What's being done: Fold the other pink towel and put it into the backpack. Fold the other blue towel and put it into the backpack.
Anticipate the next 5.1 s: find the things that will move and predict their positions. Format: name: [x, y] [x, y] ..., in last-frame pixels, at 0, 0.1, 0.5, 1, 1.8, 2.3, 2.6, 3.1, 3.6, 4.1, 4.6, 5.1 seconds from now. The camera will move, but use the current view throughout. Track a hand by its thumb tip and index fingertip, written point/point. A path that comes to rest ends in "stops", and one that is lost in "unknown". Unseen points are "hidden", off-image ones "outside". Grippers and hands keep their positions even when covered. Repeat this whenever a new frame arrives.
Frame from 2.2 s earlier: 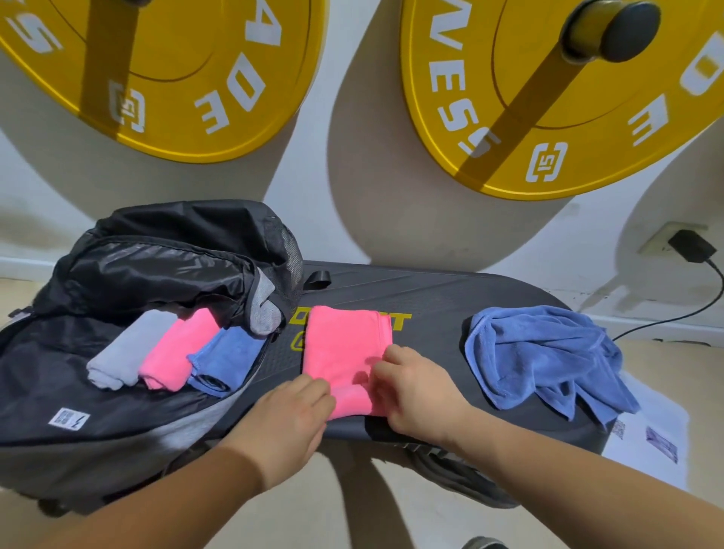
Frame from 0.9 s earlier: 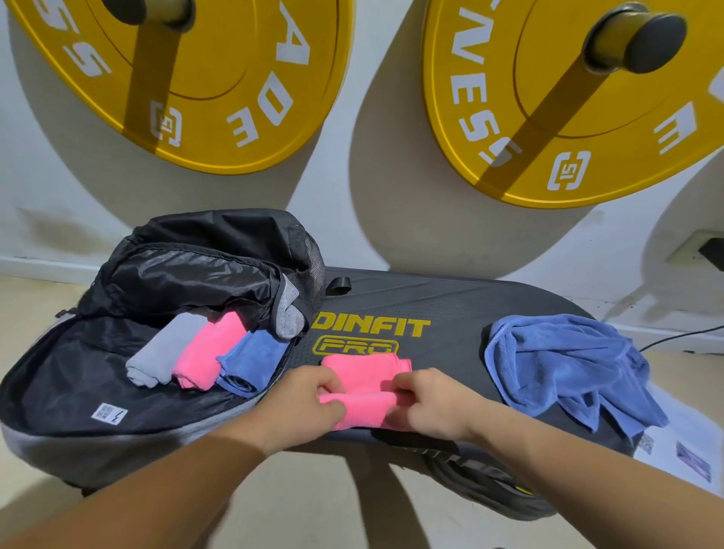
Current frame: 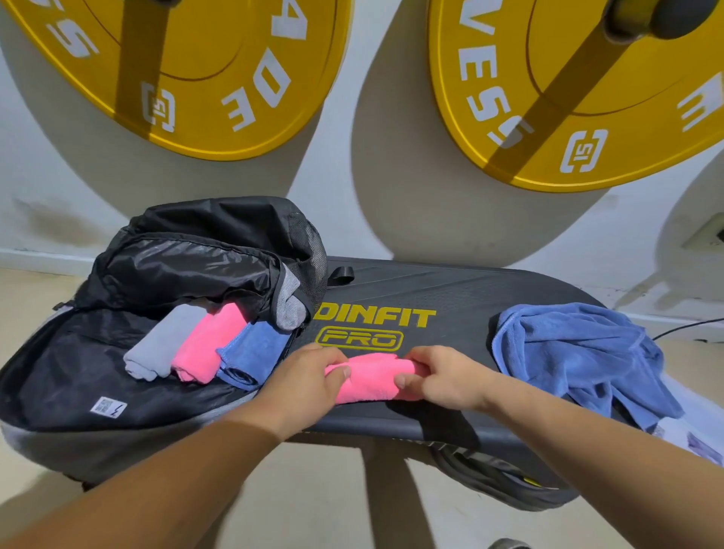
pink towel: [372, 378] [371, 376] [369, 385] [384, 389] [222, 335] [74, 334] [125, 343] [136, 331] [128, 334] stops
blue towel: [581, 358] [581, 358] [581, 358] [581, 358] [581, 358] [581, 358] [581, 358] [581, 358] [581, 358] [594, 351] [536, 341] [377, 411]
black and gray backpack: [167, 337] [167, 337] [167, 337] [167, 337] [167, 337] [200, 335] [208, 337] [216, 340] [178, 323] stops
left hand: [345, 367]/[350, 364] [342, 364]/[348, 362] [349, 390]/[348, 369] [370, 410]/[382, 389] [190, 341]/[228, 305] [54, 340]/[71, 320] [87, 361]/[94, 364] [109, 327]/[121, 331] [318, 280]/[325, 290] [433, 347]/[439, 351] [408, 317]/[413, 260] [329, 264]/[338, 261]
right hand: [395, 376]/[405, 374] [394, 361]/[403, 364] [394, 380]/[384, 363] [403, 387]/[393, 372] [248, 319]/[234, 302] [198, 309]/[186, 279] [208, 282]/[216, 269] [185, 291]/[199, 262] [327, 264]/[344, 251] [511, 377]/[526, 376] [451, 268]/[456, 283] [389, 285]/[370, 237]

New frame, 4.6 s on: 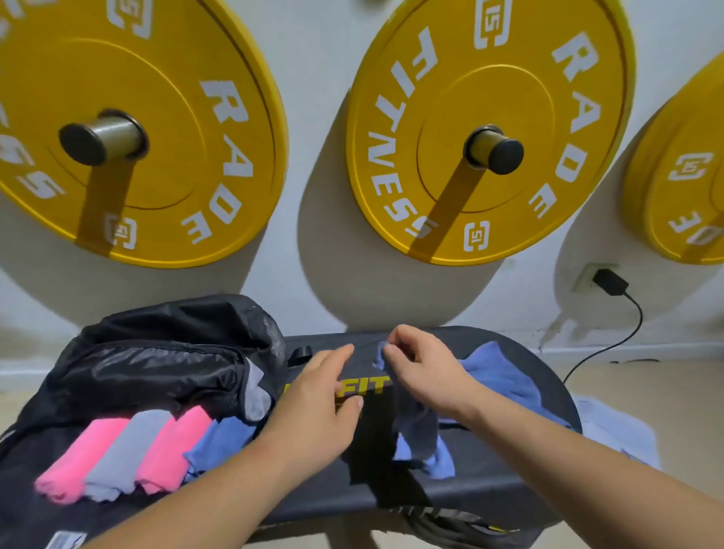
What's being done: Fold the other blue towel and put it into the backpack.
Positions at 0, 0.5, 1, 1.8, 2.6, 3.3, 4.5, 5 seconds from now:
blue towel: [458, 402] hidden outside [192, 480] [198, 513] [228, 476] [203, 497] [224, 489]
left hand: [360, 395]/[358, 346] [290, 374]/[297, 370] [275, 439]/[252, 456] [307, 408]/[303, 411] [313, 404]/[326, 408] [283, 383]/[292, 388] [311, 373]/[296, 392] [318, 394]/[319, 393]
right hand: [390, 347]/[394, 361] [335, 388]/[318, 357] [402, 355]/[414, 368] [323, 403]/[327, 413] [321, 415]/[312, 402] [373, 399]/[366, 393] [347, 375]/[353, 375] [345, 383]/[339, 397]

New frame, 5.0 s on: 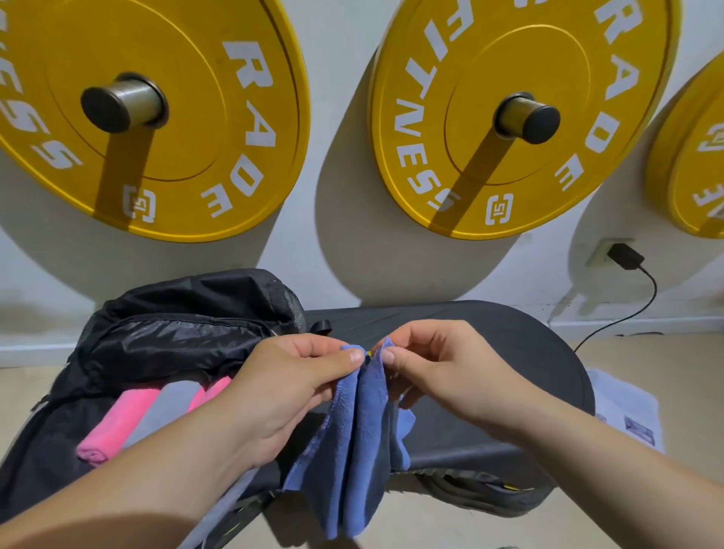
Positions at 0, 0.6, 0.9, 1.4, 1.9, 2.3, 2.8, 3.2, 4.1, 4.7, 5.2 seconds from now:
blue towel: [355, 439] [361, 447] [360, 454] [353, 427] [358, 415] [407, 411] [414, 411] [422, 316] [413, 420] [410, 399] [411, 403]
left hand: [358, 362]/[357, 361] [358, 354]/[372, 355] [372, 359]/[377, 359] [323, 306]/[332, 320] [282, 305]/[288, 312] [305, 344]/[311, 326] [290, 348]/[298, 350] [308, 257]/[316, 256] [311, 439]/[310, 444] [332, 355]/[337, 355] [352, 377]/[340, 374]
right hand: [385, 351]/[380, 364] [371, 367]/[369, 349] [367, 364]/[376, 361] [368, 402]/[372, 393] [444, 413]/[466, 413] [508, 335]/[498, 349] [545, 321]/[535, 324] [542, 226]/[533, 229] [525, 441]/[529, 450] [492, 368]/[496, 379] [466, 374]/[478, 381]

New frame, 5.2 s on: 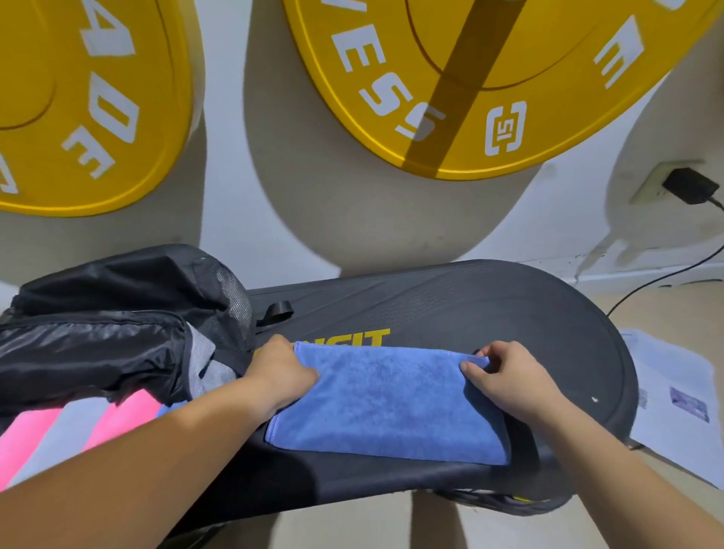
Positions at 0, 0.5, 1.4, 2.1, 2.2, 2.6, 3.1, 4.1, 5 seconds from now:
blue towel: [389, 403] [389, 368] [360, 377] [351, 362] [351, 362] [353, 364] [354, 362] [352, 365] [349, 373]
left hand: [313, 374]/[301, 369] [338, 271]/[337, 260] [340, 427]/[329, 426] [318, 427]/[322, 428] [319, 422]/[325, 420] [316, 419]/[325, 416] [297, 466]/[322, 454] [305, 413]/[318, 412] [314, 418]/[324, 411]
right hand: [462, 362]/[478, 371] [464, 401]/[466, 392] [400, 420]/[431, 425] [377, 444]/[375, 427] [392, 430]/[380, 421] [386, 416]/[380, 410] [392, 403]/[396, 409] [393, 399]/[407, 408] [385, 403]/[393, 408]

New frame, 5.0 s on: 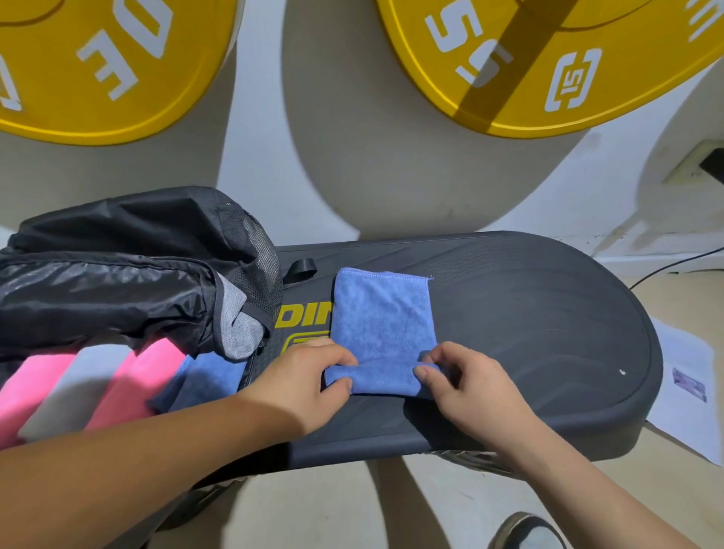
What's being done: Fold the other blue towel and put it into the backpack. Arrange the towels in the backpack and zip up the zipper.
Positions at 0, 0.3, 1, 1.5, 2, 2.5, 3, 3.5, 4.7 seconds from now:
blue towel: [384, 334] [382, 331] [390, 342] [388, 349] [387, 361] [393, 354] [391, 345] [356, 391] outside
left hand: [346, 378]/[357, 372] [344, 361]/[349, 355] [343, 380]/[348, 370] [342, 391]/[370, 371] [358, 373]/[357, 363] [352, 373]/[360, 360] [370, 358]/[367, 340] [335, 410]/[322, 377] outside
right hand: [420, 366]/[428, 372] [423, 368]/[415, 362] [420, 363]/[423, 369] [403, 397]/[409, 364] [420, 359]/[429, 364] [412, 362]/[420, 343] [428, 328]/[425, 317] [381, 363]/[377, 354] outside

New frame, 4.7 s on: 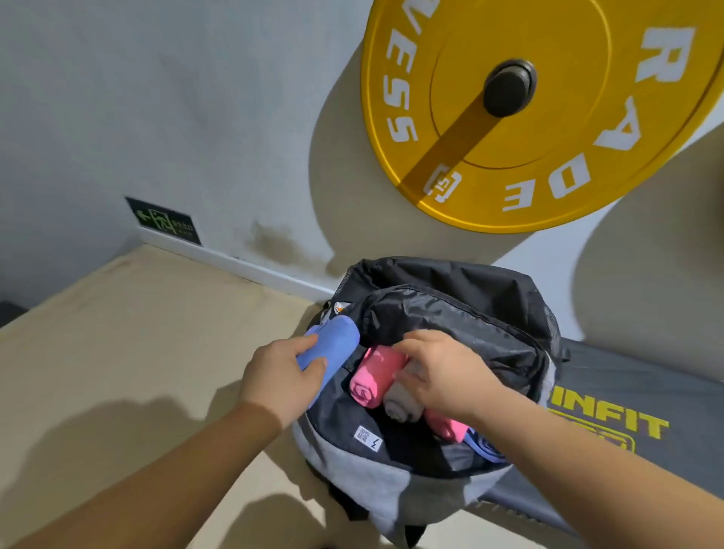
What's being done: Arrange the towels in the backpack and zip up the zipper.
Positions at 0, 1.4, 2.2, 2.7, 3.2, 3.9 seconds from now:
blue towel: [326, 352] [355, 354] stops
gray towel: [405, 396] [405, 396] [405, 396] [405, 396] [405, 396] [422, 354]
pink towel: [446, 424] [446, 424] [470, 378] [473, 357] stops
blue towel: [484, 444] [484, 444] [507, 416] [503, 384] [503, 377] [500, 378]
black and gray backpack: [424, 387] [431, 384] [417, 376] [419, 374] [419, 381] [421, 381]
left hand: [320, 363]/[316, 337] [349, 348]/[342, 349] [509, 458]/[490, 445] [516, 392]/[506, 375] [501, 398]/[491, 378] [480, 373]/[476, 354]
right hand: [396, 371]/[391, 345] [450, 323]/[449, 303] [528, 359]/[546, 368] [534, 331]/[543, 340] [531, 339]/[534, 332] [510, 323]/[522, 326]

